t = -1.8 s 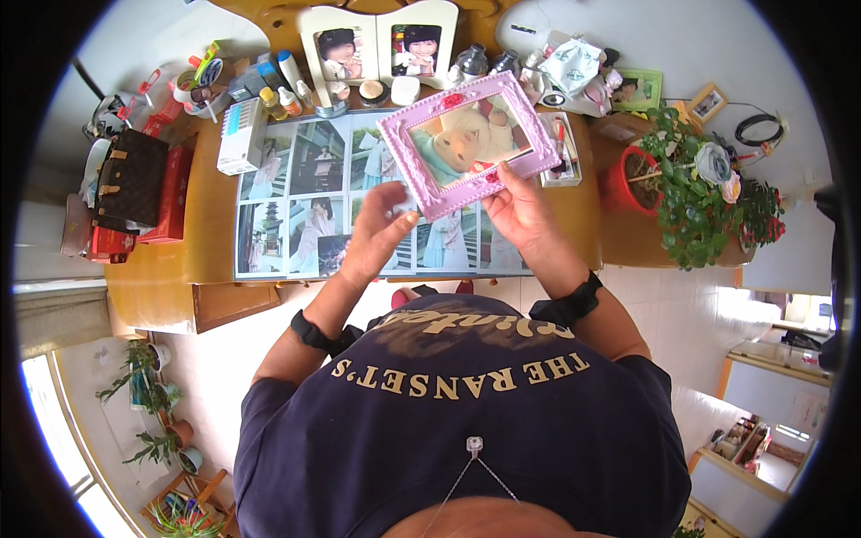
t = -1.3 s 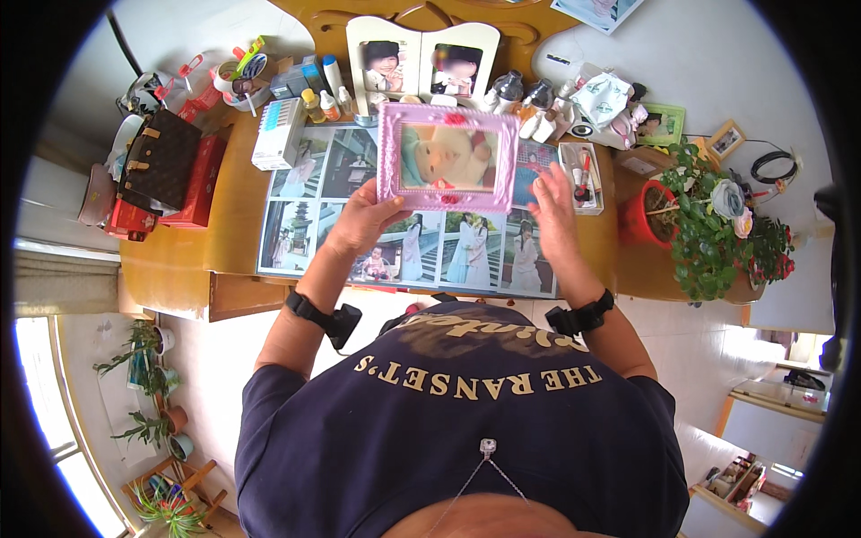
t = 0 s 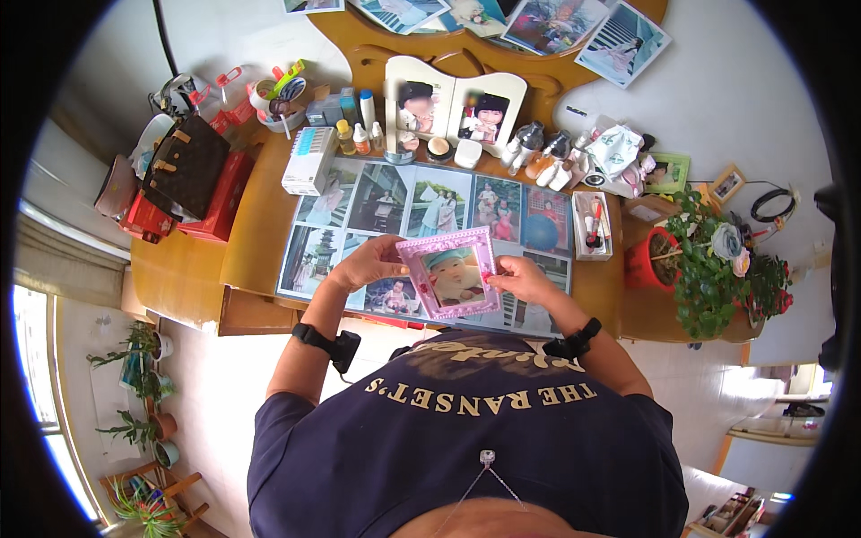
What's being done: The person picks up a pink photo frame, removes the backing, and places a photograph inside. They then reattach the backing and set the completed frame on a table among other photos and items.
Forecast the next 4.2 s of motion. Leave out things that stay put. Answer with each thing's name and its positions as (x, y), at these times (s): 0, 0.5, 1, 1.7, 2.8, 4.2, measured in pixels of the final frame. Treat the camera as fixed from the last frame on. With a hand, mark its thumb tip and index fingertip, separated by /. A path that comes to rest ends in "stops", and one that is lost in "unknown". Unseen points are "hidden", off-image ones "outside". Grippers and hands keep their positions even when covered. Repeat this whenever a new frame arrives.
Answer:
pink photo frame: (451, 276) (466, 255) (481, 187) (471, 104) (481, 108) (484, 107)
left hand: (407, 270)/(412, 247) (377, 274)/(372, 264) (370, 271)/(359, 276) stops
right hand: (487, 279)/(487, 277) (499, 265)/(501, 268) (513, 204)/(511, 202) (494, 117)/(495, 120) (503, 119)/(504, 121) (482, 262)/(483, 252)

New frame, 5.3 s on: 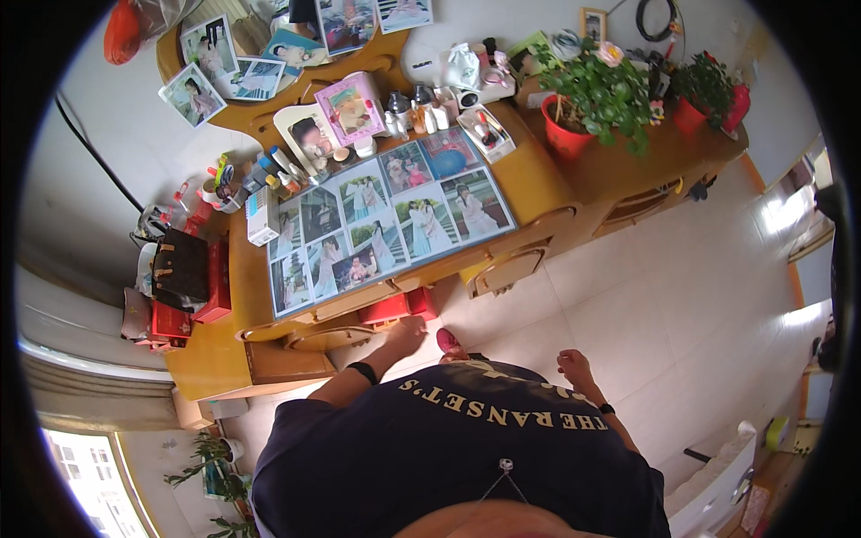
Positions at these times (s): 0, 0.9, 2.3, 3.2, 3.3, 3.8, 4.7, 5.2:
left hand: (424, 333)/(421, 328) (490, 341)/(482, 335) (640, 365)/(637, 360) (724, 385)/(722, 382) (725, 394)/(722, 391) (740, 426)/(738, 424) (751, 422)/(750, 420) (747, 454)/(745, 452)
right hand: (557, 357)/(559, 355) (565, 429)/(561, 436) (600, 489)/(596, 490) (680, 482)/(674, 483) (678, 484)/(672, 486) (683, 502)/(678, 503) (698, 501)/(697, 500) (711, 487)/(711, 486)

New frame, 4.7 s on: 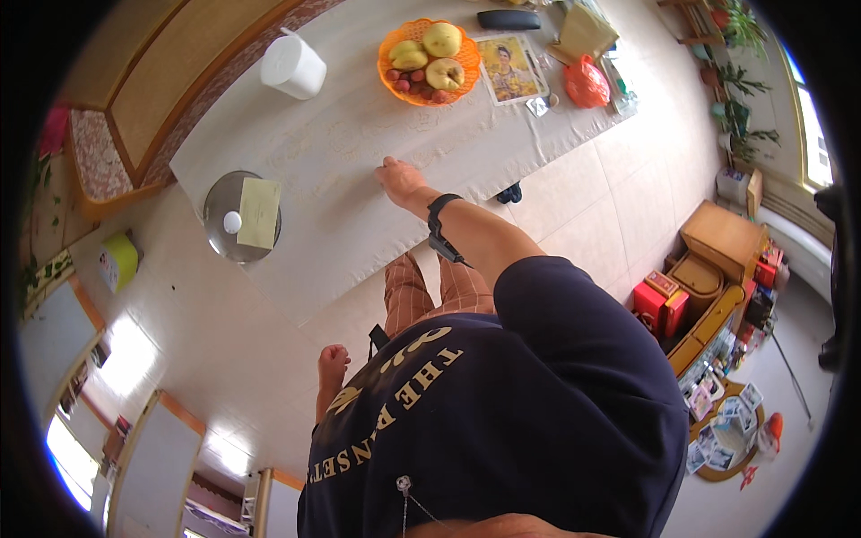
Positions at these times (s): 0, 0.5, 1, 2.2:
small crumpled white tissue: hidden hidden (375, 266) (437, 179)
left hand: (343, 347)/(343, 347) (335, 311)/(332, 307) (369, 265)/(364, 259) (358, 215)/(353, 194)
right hand: (385, 181)/(385, 180) (395, 227)/(390, 224) (377, 259)/(369, 250) (493, 248)/(467, 224)

